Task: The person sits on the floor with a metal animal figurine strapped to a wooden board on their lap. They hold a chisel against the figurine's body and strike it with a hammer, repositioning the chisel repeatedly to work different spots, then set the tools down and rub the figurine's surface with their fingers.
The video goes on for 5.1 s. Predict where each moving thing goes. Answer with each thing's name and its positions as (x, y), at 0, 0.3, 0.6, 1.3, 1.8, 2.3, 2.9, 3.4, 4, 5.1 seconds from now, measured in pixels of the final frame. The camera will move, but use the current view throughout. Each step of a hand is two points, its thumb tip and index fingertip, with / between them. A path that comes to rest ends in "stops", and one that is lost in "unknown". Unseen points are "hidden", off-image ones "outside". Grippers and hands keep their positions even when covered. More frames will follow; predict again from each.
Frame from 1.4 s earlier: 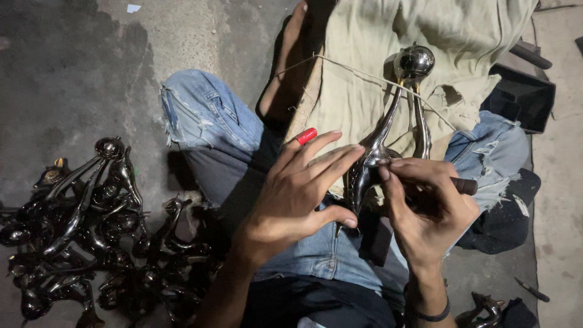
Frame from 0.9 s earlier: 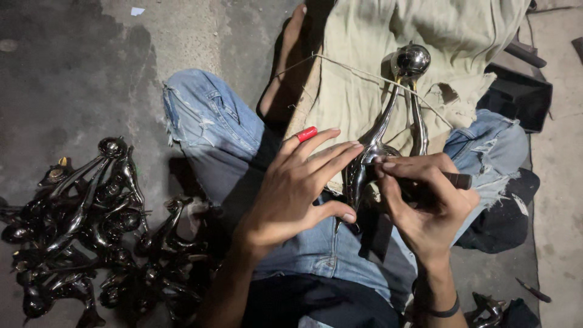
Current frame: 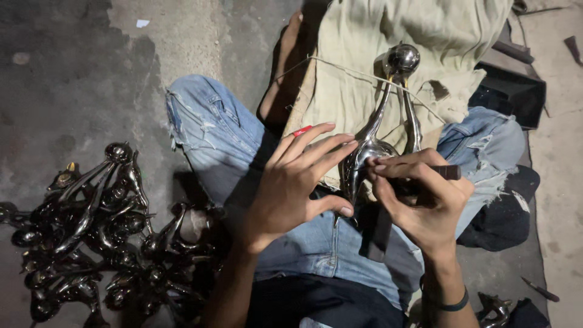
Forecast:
dark-handled chisel tool: (416, 169) (416, 171) (420, 180) (406, 179) (407, 177) (404, 182) (402, 189) (398, 192) (393, 210) hidden
left hand: (353, 216)/(354, 141) (352, 214)/(354, 143) (350, 211)/(350, 141) (351, 206)/(352, 137) (350, 204)/(352, 137) (338, 212)/(351, 136) (336, 207)/(350, 135) (337, 206)/(350, 135) (335, 206)/(348, 136) (331, 205)/(343, 134)
right hand: (376, 174)/(388, 172) (375, 174)/(386, 172) (391, 178)/(394, 169) (373, 170)/(377, 163) (373, 170)/(378, 164) (370, 176)/(376, 171) (369, 181)/(376, 178) (367, 184)/(375, 182) (363, 198)/(371, 195) outside

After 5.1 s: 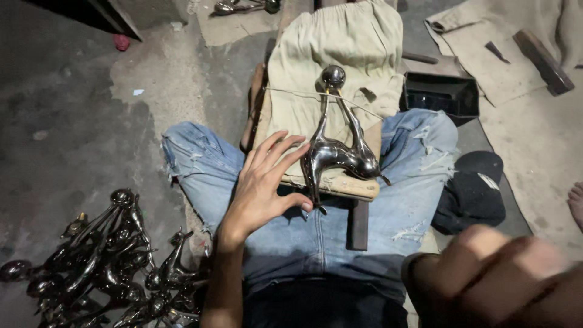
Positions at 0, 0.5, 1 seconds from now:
right hand: (485, 289)/(482, 259) (561, 313)/(512, 249) outside/(512, 246)

